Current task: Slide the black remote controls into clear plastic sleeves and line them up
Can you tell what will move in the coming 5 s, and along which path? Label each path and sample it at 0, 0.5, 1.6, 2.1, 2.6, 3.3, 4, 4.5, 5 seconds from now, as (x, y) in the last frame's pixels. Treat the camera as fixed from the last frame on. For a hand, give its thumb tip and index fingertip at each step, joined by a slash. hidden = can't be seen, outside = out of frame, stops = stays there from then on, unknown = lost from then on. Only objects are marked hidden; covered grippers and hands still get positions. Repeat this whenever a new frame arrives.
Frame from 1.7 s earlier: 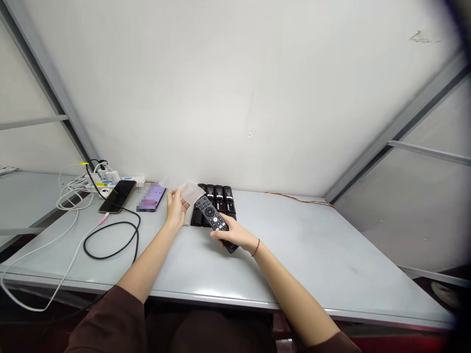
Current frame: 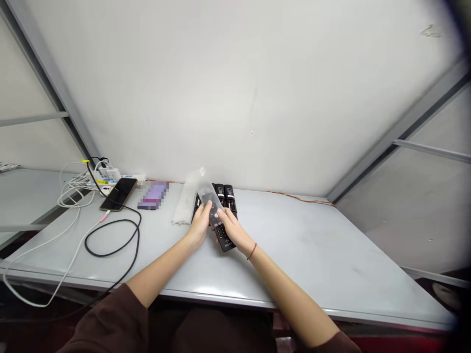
black remote control: (218, 219) (205, 216) (203, 204) (205, 205) (198, 198) (204, 198) (214, 203) (264, 196) (266, 201)
clear plastic sleeve: (208, 194) (198, 199) (205, 210) (207, 210) (200, 203) (204, 201) (214, 203) (264, 196) (266, 201)
left hand: (213, 202)/(217, 203) (196, 196)/(205, 197) (195, 196)/(210, 197) (199, 194)/(211, 197) (194, 191)/(200, 187) (208, 199)/(209, 191) (219, 207)/(220, 199) (217, 205)/(217, 201) (218, 207)/(219, 206)
right hand: (216, 210)/(216, 214) (211, 246)/(208, 204) (206, 229)/(207, 212) (211, 223)/(210, 213) (221, 225)/(215, 225) (212, 228)/(203, 227) (216, 218)/(210, 224) (263, 200)/(264, 201) (271, 204)/(275, 203)

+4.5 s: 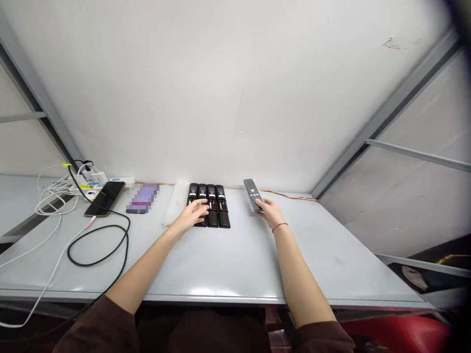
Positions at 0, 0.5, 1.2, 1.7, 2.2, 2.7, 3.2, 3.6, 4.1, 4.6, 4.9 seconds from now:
black remote control: (222, 199) (222, 199) (222, 199) (226, 205) (229, 195) (207, 200) (205, 200) (211, 201) (207, 196) (209, 201) (217, 199)
black battery cover: (224, 220) (224, 220) (225, 219) (233, 228) (240, 219) (212, 215) (208, 213) (211, 215) (212, 210) hidden hidden
left hand: (208, 205)/(208, 201) (209, 208)/(210, 206) (211, 201)/(215, 200) (235, 210)/(228, 206) (237, 200)/(231, 194) (202, 195)/(217, 199) (198, 193)/(216, 198) (206, 195)/(217, 196) (205, 192)/(206, 188) (199, 191)/(196, 191) (208, 196)/(203, 192)
right hand: (253, 199)/(254, 200) (260, 202)/(264, 201) (222, 229)/(223, 208) (228, 242)/(227, 221) (238, 225)/(234, 222) (208, 227)/(205, 207) (206, 225)/(205, 209) (208, 230)/(213, 197) (209, 224)/(212, 197) (220, 210)/(221, 197) (233, 198)/(228, 197)

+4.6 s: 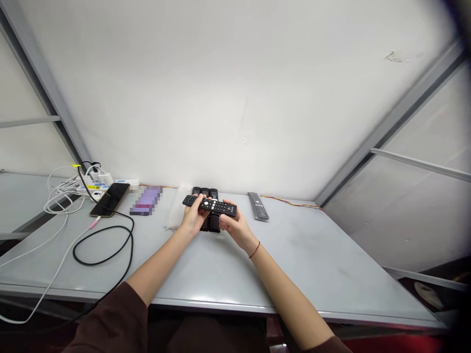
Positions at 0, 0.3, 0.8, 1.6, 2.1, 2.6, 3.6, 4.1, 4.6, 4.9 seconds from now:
black remote control: (211, 205) (220, 204) (221, 205) (220, 214) (221, 212) (209, 223) (209, 224) (211, 219) (203, 214) (205, 207)
clear plastic sleeve: hidden hidden hidden hidden (180, 207) (170, 192) (178, 187) (195, 194) (198, 205) (204, 205)
left hand: (202, 195)/(199, 195) (210, 200)/(205, 196) (222, 211)/(215, 196) (211, 199)/(215, 203) (180, 204)/(176, 202) (170, 187)/(170, 186) (175, 187)/(176, 185) (191, 194)/(198, 192) (189, 196)/(200, 194) (199, 201)/(209, 202)
right hand: (222, 214)/(223, 202) (235, 203)/(230, 201) (236, 202)/(233, 203) (212, 225)/(214, 219) (215, 221)/(219, 219) (209, 233)/(212, 231) (207, 233)/(213, 232) (215, 213)/(212, 217) (212, 242)/(209, 207) (211, 227)/(207, 209)

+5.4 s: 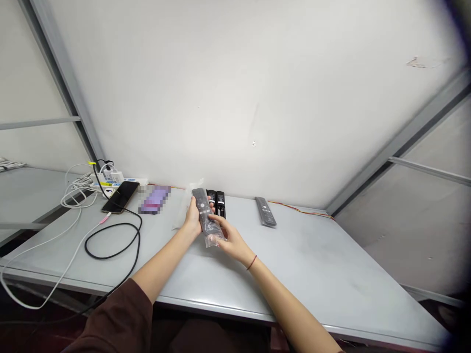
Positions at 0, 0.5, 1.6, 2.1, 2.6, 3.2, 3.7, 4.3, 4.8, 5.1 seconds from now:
black remote control: (206, 213) (210, 210) (216, 205) (227, 207) (248, 206) (261, 208) stops
clear plastic sleeve: (207, 215) (211, 216) (217, 206) (228, 206) (248, 207) (261, 208) stops
black remote control: (221, 203) (221, 203) (221, 203) (221, 203) (221, 203) (221, 203) (224, 204) (225, 209) (229, 198) (215, 201)
black battery cover: hidden hidden hidden hidden (221, 229) (221, 229) (221, 229) (224, 234) (225, 224) (226, 216)
left hand: (195, 196)/(210, 197) (204, 198)/(215, 201) (215, 198)/(219, 196) (226, 209)/(227, 202) (249, 212)/(246, 215) (260, 226)/(259, 217) (233, 201)/(233, 200) (234, 214)/(223, 208) (229, 207)/(228, 201) (213, 195)/(219, 198)
right hand: (209, 238)/(207, 217) (215, 229)/(215, 215) (217, 233)/(213, 237) (224, 221)/(219, 225) (262, 207)/(261, 206) (267, 216)/(265, 213) (232, 223)/(234, 212) (222, 245)/(222, 225) unknown

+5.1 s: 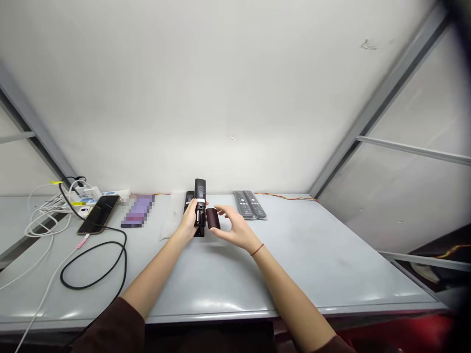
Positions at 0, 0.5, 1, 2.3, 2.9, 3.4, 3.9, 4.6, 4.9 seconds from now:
black remote control: (200, 203) (202, 203) (205, 204) (220, 210) (213, 217) (213, 217) (202, 229) stops
left hand: (198, 198)/(205, 199) (199, 201)/(209, 199) (205, 204)/(208, 201) (217, 215)/(214, 201) (204, 205)/(210, 209) (172, 213)/(169, 213) (161, 196)/(162, 196) stops
right hand: (213, 229)/(212, 210) (206, 231)/(205, 212) (207, 233)/(208, 205) (237, 205)/(233, 205) (206, 233)/(208, 222) (208, 232)/(213, 224) (209, 249)/(207, 238) stops

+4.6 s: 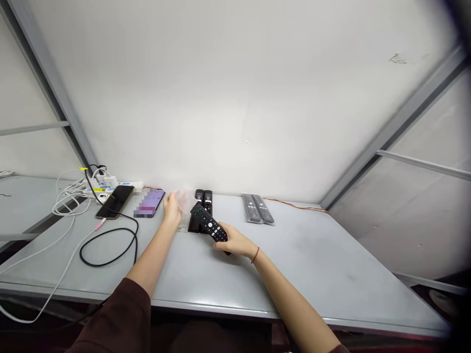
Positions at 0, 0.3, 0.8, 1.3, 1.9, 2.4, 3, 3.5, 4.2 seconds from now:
black remote control: (210, 226) (210, 225) (210, 225) (208, 223) (204, 213) (202, 213) (201, 208) (207, 203) (213, 210)
clear plastic sleeve: (181, 202) (181, 202) (182, 202) (196, 205) (200, 206) (203, 217) (203, 213) (208, 210) (214, 211)
left hand: (174, 192)/(176, 192) (175, 192)/(175, 193) (175, 192)/(176, 193) (191, 197)/(198, 196) (193, 200)/(206, 200) (191, 198)/(205, 198) (200, 198)/(206, 197) (208, 198)/(210, 193) (218, 204)/(218, 200)
right hand: (216, 246)/(214, 235) (216, 246)/(214, 235) (216, 246)/(214, 235) (210, 243)/(211, 233) (212, 237)/(211, 210) unknown

